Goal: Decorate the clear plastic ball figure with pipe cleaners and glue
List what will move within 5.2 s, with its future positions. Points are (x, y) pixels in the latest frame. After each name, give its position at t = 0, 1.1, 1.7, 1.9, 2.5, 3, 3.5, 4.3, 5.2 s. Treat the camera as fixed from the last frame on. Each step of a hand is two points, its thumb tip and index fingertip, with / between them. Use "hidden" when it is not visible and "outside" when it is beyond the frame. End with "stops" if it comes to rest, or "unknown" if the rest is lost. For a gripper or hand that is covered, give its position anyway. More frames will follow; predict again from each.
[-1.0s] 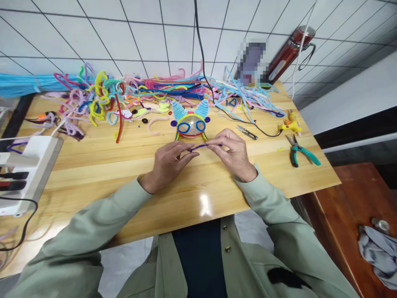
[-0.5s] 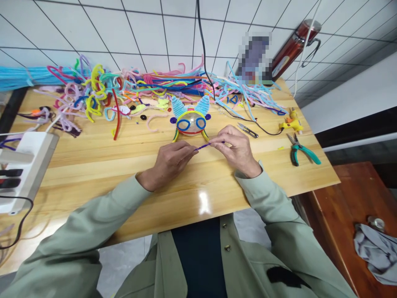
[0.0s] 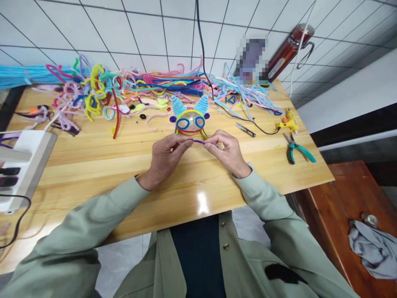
short purple pipe cleaner: (198, 142) (204, 168) (200, 141) (196, 141) (198, 148) (202, 150) (199, 152) (198, 151) (197, 148)
left hand: (194, 140)/(191, 143) (211, 164)/(206, 159) (199, 149)/(195, 140) (193, 140)/(191, 149) (200, 149)/(194, 155) (200, 150)/(196, 154) (196, 154)/(195, 154) (197, 153)/(195, 152) (192, 149)/(192, 151)
right hand: (203, 143)/(204, 146) (289, 149)/(300, 150) (199, 147)/(195, 143) (204, 143)/(196, 143) (203, 150)/(195, 150) (204, 148)/(202, 152) (203, 152)/(202, 155) (201, 151)/(201, 155) (201, 149)/(200, 153)

